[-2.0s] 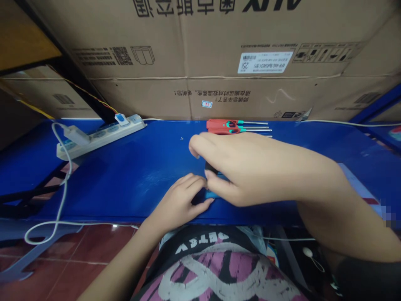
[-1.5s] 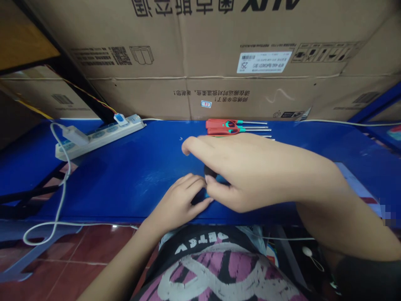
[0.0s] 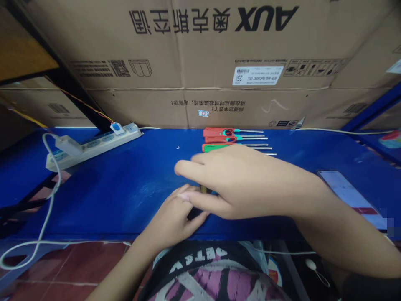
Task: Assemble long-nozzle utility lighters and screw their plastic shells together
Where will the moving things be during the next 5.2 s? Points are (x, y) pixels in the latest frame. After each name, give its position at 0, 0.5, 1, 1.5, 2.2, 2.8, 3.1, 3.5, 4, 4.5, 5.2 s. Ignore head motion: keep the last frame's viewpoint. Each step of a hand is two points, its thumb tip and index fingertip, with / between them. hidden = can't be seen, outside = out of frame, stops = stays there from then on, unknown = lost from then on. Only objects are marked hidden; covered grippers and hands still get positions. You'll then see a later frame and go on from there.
black and yellow screwdriver: (204, 189) (206, 191) (203, 185) hidden hidden hidden (214, 186) (213, 187) (224, 164) (218, 163) (216, 164)
blue long-nozzle lighter: hidden hidden hidden hidden (210, 207) (214, 206) (211, 208) (223, 208) (239, 207) stops
left hand: (205, 211)/(208, 202) (205, 212)/(207, 204) (205, 211)/(208, 201) (206, 211)/(204, 206) (207, 211)/(206, 202) (209, 212)/(208, 199) (208, 211)/(208, 200) (209, 211)/(207, 202) (208, 204)/(207, 205) (214, 202)/(202, 203) (208, 190)/(198, 198)
right hand: (194, 188)/(193, 183) (200, 188)/(196, 184) (198, 184)/(197, 183) (201, 189)/(208, 188) (203, 184)/(198, 177) (203, 179)/(199, 173) (203, 184)/(200, 178) (209, 187)/(203, 181) (218, 165)/(216, 158) (210, 164)/(207, 157) (209, 164)/(205, 156)

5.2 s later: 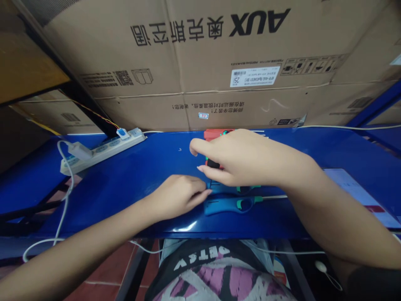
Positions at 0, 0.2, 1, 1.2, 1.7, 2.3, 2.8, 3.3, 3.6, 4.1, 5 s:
black and yellow screwdriver: (213, 164) (212, 163) (210, 174) (210, 176) (209, 170) (206, 162) (209, 158) (211, 158) (207, 163) (201, 164) (204, 159)
blue long-nozzle lighter: (239, 204) (239, 204) (239, 204) (239, 204) (239, 204) (239, 204) (239, 204) (236, 204) (235, 199) (229, 199) (229, 198)
blue long-nozzle lighter: (237, 189) (237, 189) (237, 189) (237, 189) (237, 189) (233, 190) (235, 188) (236, 188) hidden hidden (222, 187)
left hand: (209, 190)/(200, 197) (186, 157)/(181, 164) (181, 142)/(178, 148) (200, 177)/(200, 168) (211, 195)/(215, 179) (214, 192)/(210, 184) (214, 196)/(212, 180) (217, 213)/(218, 177) (217, 205)/(216, 183) (218, 207)/(219, 182) (208, 193)/(211, 187)
right hand: (206, 164)/(203, 157) (205, 163)/(202, 156) (201, 159)/(202, 156) (204, 159)/(202, 158) (190, 164)/(199, 163) (203, 166)/(204, 164) (203, 161)/(208, 158) (206, 159)/(214, 160) (203, 164)/(205, 162) (197, 165)/(201, 162) (200, 163)/(204, 158)

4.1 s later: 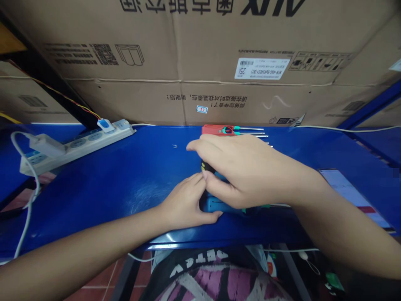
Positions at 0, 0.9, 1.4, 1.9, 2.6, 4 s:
blue long-nozzle lighter: hidden (225, 191) (213, 191) stops
left hand: (220, 213)/(221, 185) (209, 197)/(212, 190) (212, 199)/(210, 190) stops
right hand: (203, 171)/(206, 165) (206, 168)/(209, 160) (210, 173)/(208, 163) (208, 168)/(207, 163) (208, 169)/(207, 159) (213, 169)/(209, 160)

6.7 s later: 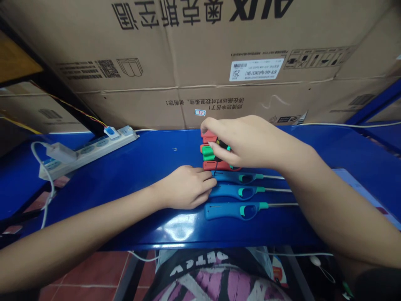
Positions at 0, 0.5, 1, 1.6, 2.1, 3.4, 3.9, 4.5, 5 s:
blue long-nozzle lighter: (239, 192) (239, 192) (238, 193) (236, 193) (236, 193) (231, 194) stops
left hand: (212, 192)/(207, 190) (213, 192)/(209, 190) (218, 190)/(206, 189) (208, 194)/(205, 194) (210, 192)/(207, 192) (209, 189)/(202, 187) (202, 179)/(208, 178) (204, 176)/(205, 178) (178, 149)/(175, 149)
right hand: (215, 143)/(208, 135) (215, 143)/(206, 134) (215, 143)/(205, 134) (214, 144)/(204, 134) (214, 144)/(204, 134) (214, 145)/(204, 135) (214, 145)/(204, 135) (213, 146)/(202, 134) (204, 152)/(206, 145)

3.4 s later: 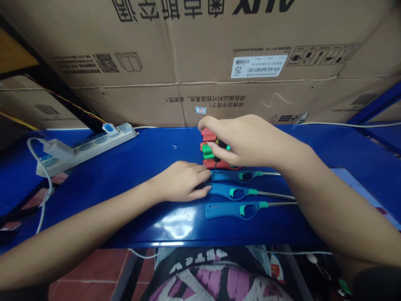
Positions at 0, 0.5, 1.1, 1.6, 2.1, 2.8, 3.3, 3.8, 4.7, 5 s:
black and yellow screwdriver: (220, 148) (221, 148) (220, 148) (219, 149) (220, 150) hidden hidden hidden (205, 153) (209, 150)
blue long-nozzle lighter: (239, 176) (239, 176) (239, 176) (239, 176) (239, 176) (239, 176) (219, 177) (217, 181) (220, 179) (224, 179)
left hand: (209, 187)/(202, 185) (202, 177)/(208, 176) (204, 174)/(205, 177) (177, 146)/(174, 147) (186, 149)/(187, 146) (215, 185)/(216, 172) (208, 182)/(205, 177) (212, 184)/(208, 176) (209, 184)/(211, 178) (210, 185)/(214, 175)
right hand: (215, 143)/(204, 132) (215, 143)/(204, 132) (214, 144)/(203, 132) (205, 150)/(206, 143) (204, 149)/(208, 141) (201, 139)/(212, 147) (194, 150)/(205, 152) (192, 150)/(189, 147) (201, 157)/(201, 153) (201, 155)/(205, 154)

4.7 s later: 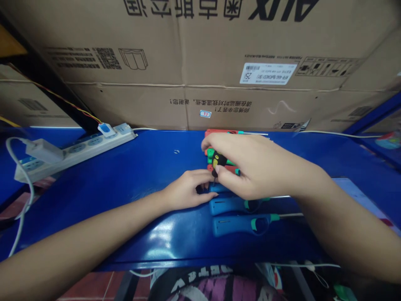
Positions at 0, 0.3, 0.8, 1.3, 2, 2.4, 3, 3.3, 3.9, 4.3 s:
blue long-nozzle lighter: (229, 189) (233, 188) (230, 188) (225, 187) (234, 183) (235, 184) (238, 183) (230, 187) stops
right hand: (215, 166)/(213, 162) (215, 164)/(218, 163) (205, 165)/(216, 167) (215, 167)/(213, 163) (218, 162)/(217, 157) (216, 164)/(212, 156) (217, 157)/(211, 152) (214, 164)/(214, 157) (215, 165)/(217, 161) (217, 164)/(210, 159)

